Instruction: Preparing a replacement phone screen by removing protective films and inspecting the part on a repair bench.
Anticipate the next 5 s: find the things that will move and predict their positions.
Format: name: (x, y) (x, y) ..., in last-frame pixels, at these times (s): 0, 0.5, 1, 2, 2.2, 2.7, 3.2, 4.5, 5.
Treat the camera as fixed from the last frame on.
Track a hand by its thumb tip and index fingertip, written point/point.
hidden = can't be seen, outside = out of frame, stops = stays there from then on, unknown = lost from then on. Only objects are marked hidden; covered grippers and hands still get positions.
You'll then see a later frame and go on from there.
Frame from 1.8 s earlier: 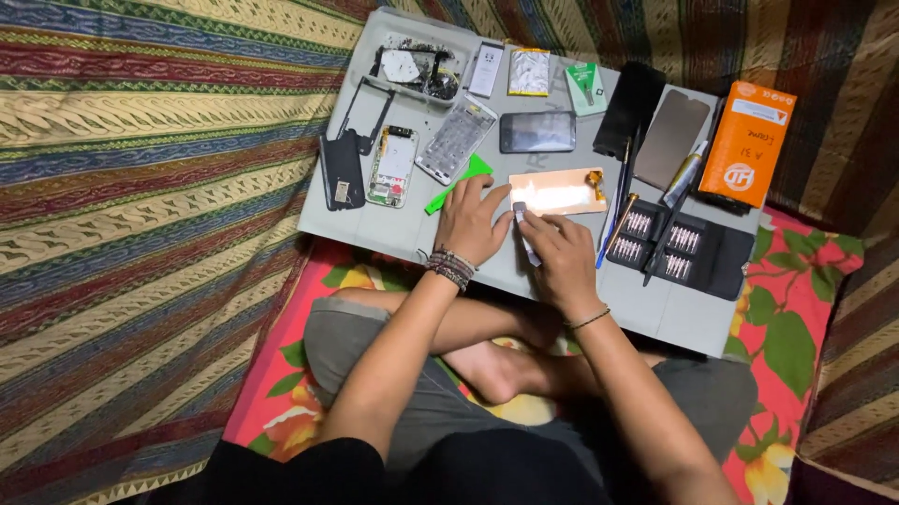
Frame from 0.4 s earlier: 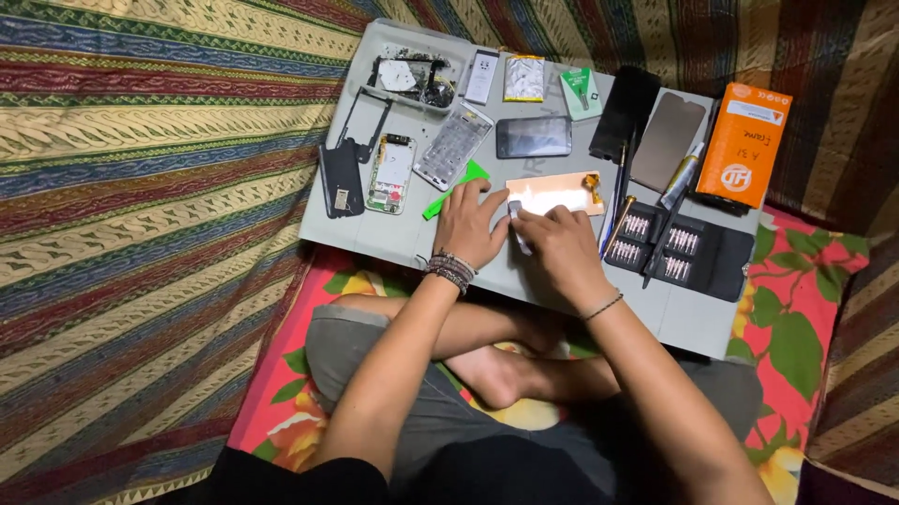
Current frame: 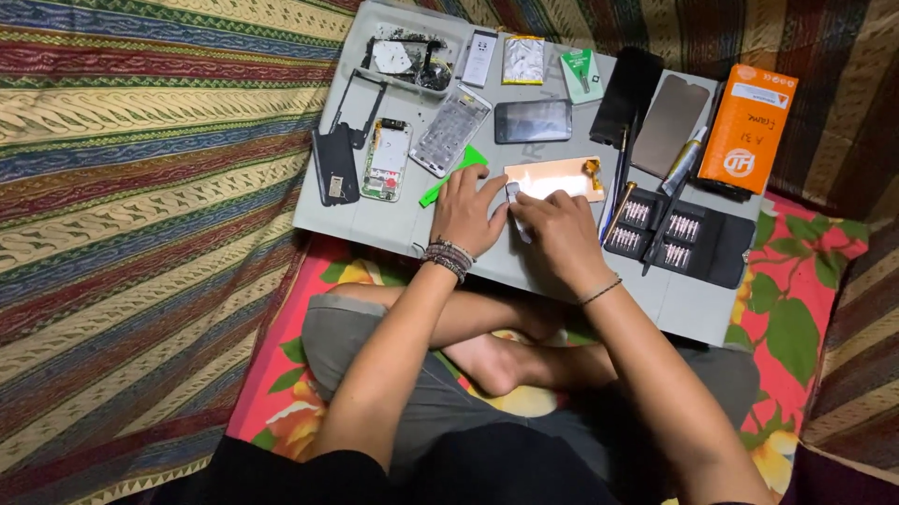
right hand: (529, 227)/(512, 210) (537, 232)/(516, 214) (544, 234)/(521, 214) (541, 235)/(516, 197) (537, 240)/(516, 204) (538, 240)/(517, 209) (541, 235)/(521, 203) (548, 234)/(517, 202) (540, 230)/(517, 202)

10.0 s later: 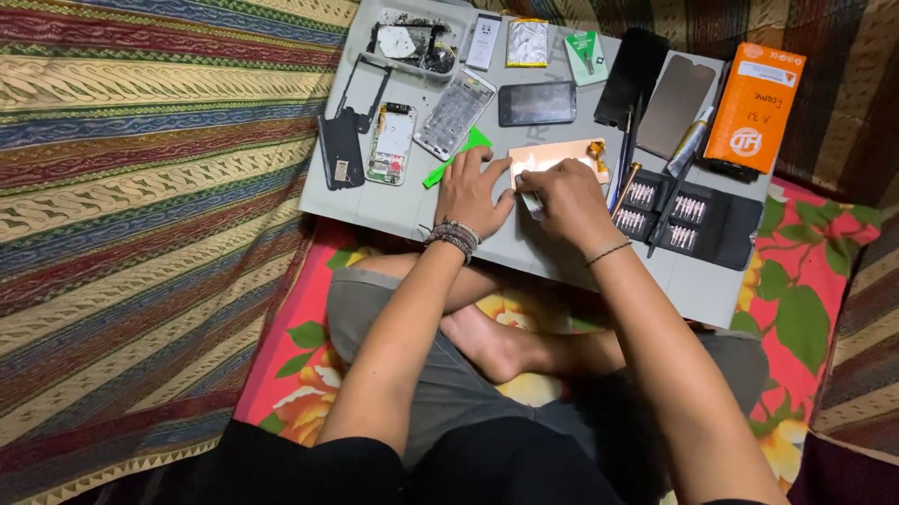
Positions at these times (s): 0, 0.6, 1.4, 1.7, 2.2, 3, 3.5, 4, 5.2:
right hand: (548, 208)/(521, 184) (539, 209)/(522, 185) (545, 209)/(521, 188) (533, 205)/(516, 184) (513, 190)/(515, 175) (516, 199)/(515, 187) (514, 196)/(515, 184) (514, 189)/(514, 175) (519, 190)/(520, 183)

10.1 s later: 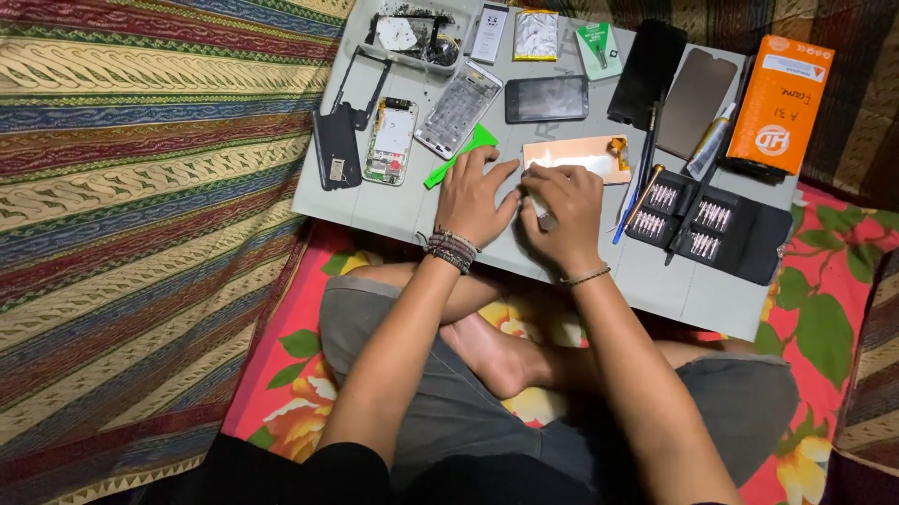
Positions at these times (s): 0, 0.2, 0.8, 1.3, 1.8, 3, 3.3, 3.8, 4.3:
left hand: (514, 193)/(515, 165) (515, 194)/(513, 165) (516, 194)/(514, 164) (518, 194)/(514, 165) (514, 193)/(513, 165) (526, 309)/(512, 305) (521, 319)/(510, 315) (534, 329)/(525, 327) (534, 324)/(530, 325)

